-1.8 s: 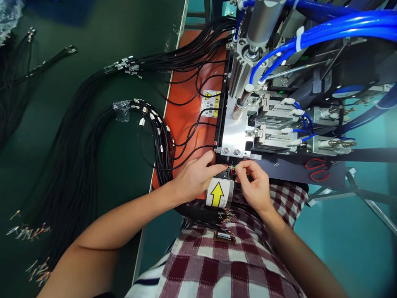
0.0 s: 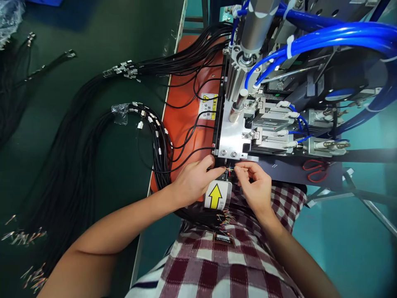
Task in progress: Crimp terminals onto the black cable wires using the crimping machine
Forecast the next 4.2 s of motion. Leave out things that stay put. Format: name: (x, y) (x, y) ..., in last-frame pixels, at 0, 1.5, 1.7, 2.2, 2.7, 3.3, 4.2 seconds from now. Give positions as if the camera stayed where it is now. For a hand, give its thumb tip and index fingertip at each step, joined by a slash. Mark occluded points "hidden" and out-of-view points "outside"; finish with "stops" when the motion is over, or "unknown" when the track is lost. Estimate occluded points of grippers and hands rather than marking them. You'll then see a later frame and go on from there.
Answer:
right hand: (237, 168)/(236, 167) (235, 169)/(234, 171) (235, 168)/(234, 172) (237, 169)/(234, 172) (237, 169)/(234, 171) (233, 176)/(232, 178) (235, 166)/(234, 173)

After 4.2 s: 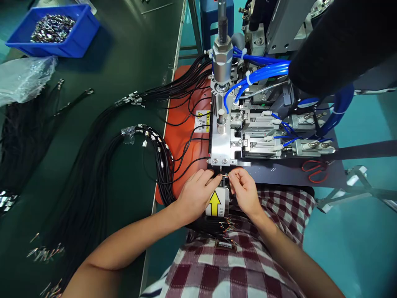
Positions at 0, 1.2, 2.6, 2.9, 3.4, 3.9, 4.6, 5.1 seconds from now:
black cable with colored wire ends: (223, 176) (213, 182) (200, 160) stops
left hand: (214, 186)/(222, 176) (213, 195)/(209, 177) (203, 191)/(201, 174) (199, 190)/(200, 173) (184, 190)/(199, 174) (186, 154)/(196, 145) (185, 213)/(189, 218) (192, 212)/(194, 213)
right hand: (230, 172)/(230, 179) (229, 172)/(230, 178) (230, 172)/(229, 178) (230, 172)/(229, 178) (251, 180)/(244, 183) (252, 186)/(246, 191) (245, 204)/(247, 210) (242, 206)/(236, 205)

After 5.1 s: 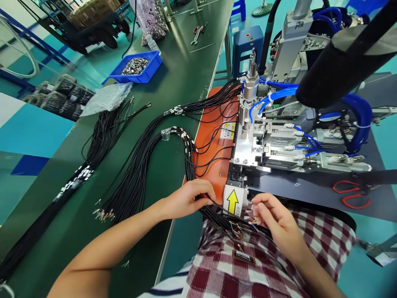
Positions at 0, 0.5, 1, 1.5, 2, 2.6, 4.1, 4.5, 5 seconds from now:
black cable with colored wire ends: (217, 204) (253, 199) (258, 197) (253, 193) (253, 190) (251, 190) (253, 191) stops
left hand: (214, 200)/(216, 202) (249, 202)/(256, 200) (257, 198)/(258, 202) (253, 194)/(250, 199) (253, 192)/(256, 197) (255, 194)/(261, 184) (258, 191)/(253, 188) (256, 192)/(258, 183) (259, 195)/(251, 195)
right hand: (259, 205)/(253, 205) (255, 205)/(256, 195) (272, 194)/(270, 193) (266, 195)/(267, 202) (267, 190)/(262, 190) (259, 193)/(259, 198) (257, 191)/(257, 197) (260, 190)/(260, 196) (263, 194)/(260, 198)

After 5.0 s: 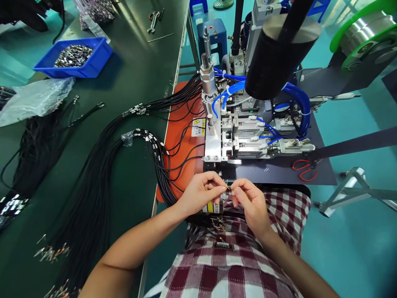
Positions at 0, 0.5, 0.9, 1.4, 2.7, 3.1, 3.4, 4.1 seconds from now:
black cable with colored wire ends: (226, 188) (226, 188) (225, 189) (226, 190) (225, 187) (228, 190) (229, 191) (231, 196)
left hand: (231, 188)/(225, 189) (230, 188)/(224, 188) (227, 189)/(222, 190) (229, 189)/(234, 187) (230, 187)/(225, 188) (230, 190)/(229, 189) (233, 192)/(231, 191) (234, 198)/(230, 197)
right hand: (235, 187)/(233, 190) (229, 189)/(230, 189) (228, 187)/(227, 192) (230, 185)/(229, 190) (226, 189)/(226, 194) (234, 186)/(232, 188) (233, 190)/(231, 191) (235, 190)/(234, 195)

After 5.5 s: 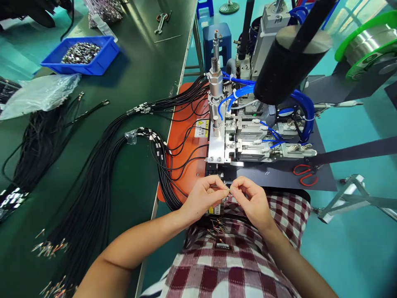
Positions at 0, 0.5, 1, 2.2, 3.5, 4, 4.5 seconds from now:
black cable with colored wire ends: (228, 191) (228, 188) (228, 188) (228, 189) (220, 175) stops
left hand: (231, 190)/(223, 193) (229, 186)/(224, 190) (233, 188)/(225, 192) (231, 190)/(227, 194) (213, 179)/(219, 175) stops
right hand: (231, 187)/(232, 193) (234, 188)/(232, 191) (231, 188)/(232, 191) (232, 189)/(232, 195) (224, 173)/(226, 177) stops

